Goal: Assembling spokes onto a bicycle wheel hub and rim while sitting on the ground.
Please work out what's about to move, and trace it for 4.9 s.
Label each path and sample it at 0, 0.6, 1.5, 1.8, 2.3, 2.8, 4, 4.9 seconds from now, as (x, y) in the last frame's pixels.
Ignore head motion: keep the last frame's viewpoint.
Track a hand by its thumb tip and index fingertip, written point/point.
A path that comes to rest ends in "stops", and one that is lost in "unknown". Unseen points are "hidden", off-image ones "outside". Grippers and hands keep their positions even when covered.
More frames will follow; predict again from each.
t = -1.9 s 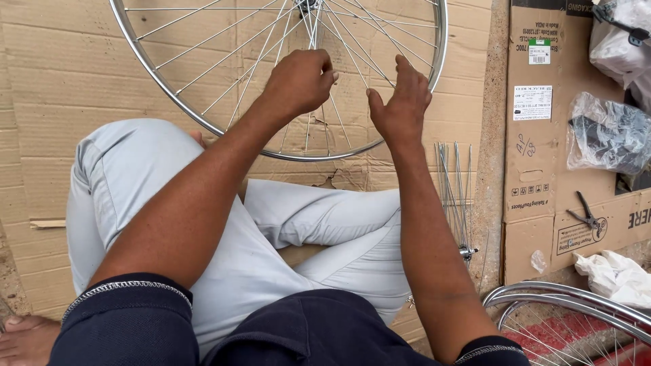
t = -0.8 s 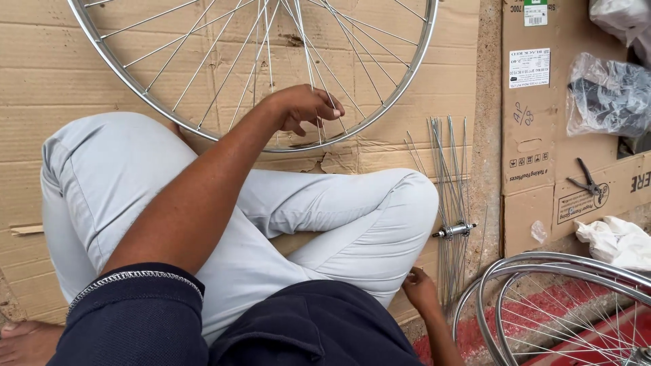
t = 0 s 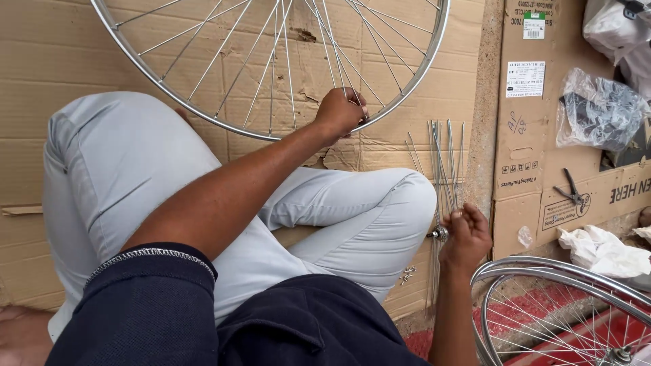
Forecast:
silver spoked bicycle wheel: (275, 33) (278, 19) (283, 8) (282, 3) (283, 1) outside outside outside
thin steel spoke: (332, 59) (340, 51) (342, 44) (343, 42) (343, 42) (344, 42) (347, 44) (349, 53)
small metal spoke nipple: (458, 208) (372, 128) (371, 127) (371, 126) (371, 127) (372, 128) (370, 134) hidden
left hand: (368, 113)/(366, 111) (371, 109)/(368, 110) (371, 110)/(368, 112) (370, 111)/(368, 112) (370, 110)/(366, 112) (371, 112)/(367, 113) (370, 121)/(364, 107) (380, 124)/(372, 108)
right hand: (459, 214)/(465, 205) (378, 128)/(385, 127) (372, 127)/(380, 126) (373, 126)/(381, 128) (370, 126)/(371, 125) (373, 125)/(372, 123) (375, 128)/(373, 127) (456, 234)/(458, 230)

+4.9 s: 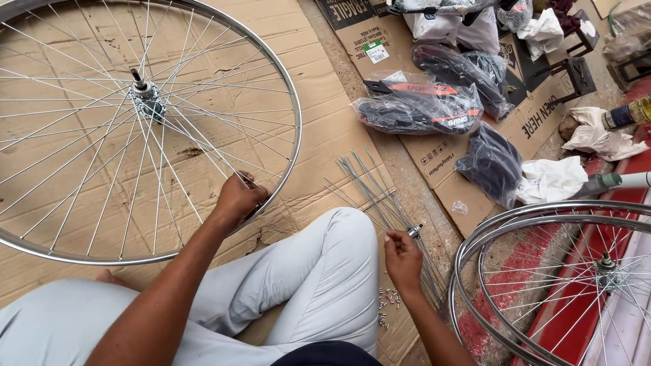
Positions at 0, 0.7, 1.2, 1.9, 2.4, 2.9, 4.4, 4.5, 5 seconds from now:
silver spoked bicycle wheel: (137, 122) (143, 113) (140, 114) (138, 112) (137, 117) (124, 139) (134, 157) stops
small metal spoke nipple: hidden hidden hidden hidden (391, 250) (288, 236) (268, 211) stops
left hand: (268, 190)/(257, 180) (269, 188)/(257, 177) (270, 188)/(257, 178) (269, 188)/(254, 177) (266, 193)/(249, 180) (260, 195)/(241, 182) (256, 189)/(249, 191) stops
right hand: (387, 238)/(387, 234) (379, 292)/(381, 283) (379, 295)/(374, 285) (380, 296)/(376, 287) (388, 252)/(390, 249) (288, 224)/(289, 211) (267, 210)/(274, 206) stops

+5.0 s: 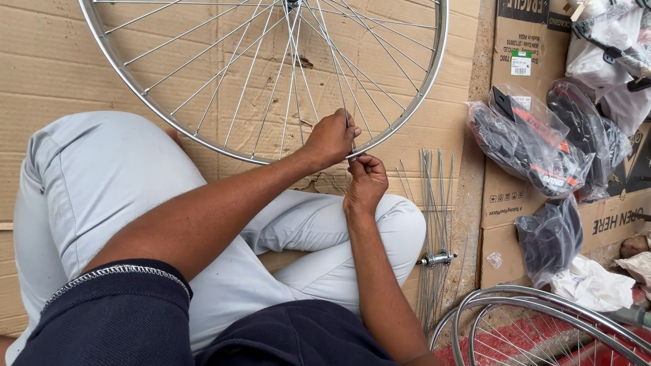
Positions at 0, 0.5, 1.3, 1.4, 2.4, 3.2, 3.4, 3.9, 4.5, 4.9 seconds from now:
silver spoked bicycle wheel: (273, 42) (272, 30) (272, 20) (272, 20) (286, 33) (283, 39) (290, 42) (289, 39) (279, 33) (278, 33)
left hand: (359, 127)/(350, 125) (357, 140)/(347, 121) (344, 144)/(331, 120) (341, 147)/(328, 118) (342, 149)/(333, 144) (344, 152)/(342, 153) (357, 151)/(338, 155) (360, 150)/(337, 157) (357, 149)/(334, 161) (335, 160)/(333, 161)
right hand: (354, 157)/(361, 157) (353, 152)/(355, 149) (377, 150)/(377, 148) (383, 145)/(382, 142) (360, 154)/(357, 139) (375, 149)/(382, 138) (380, 153)/(385, 137) (387, 150)/(388, 128) (397, 143)/(387, 131) (383, 147)/(378, 135)

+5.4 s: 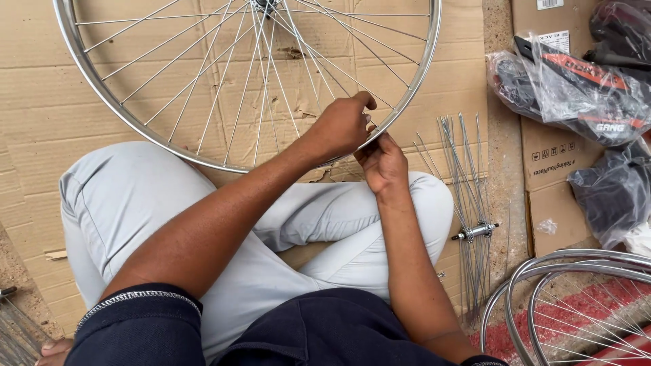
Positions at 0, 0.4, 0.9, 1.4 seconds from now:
silver spoked bicycle wheel: (252, 43) (256, 45) (259, 35) (273, 9)
left hand: (368, 120)/(369, 110) (366, 131)/(350, 136) (339, 148)/(321, 151) (342, 164)/(330, 153)
right hand: (383, 133)/(372, 126) (382, 131)/(372, 130) (402, 123)/(386, 121) (405, 113)/(389, 113)

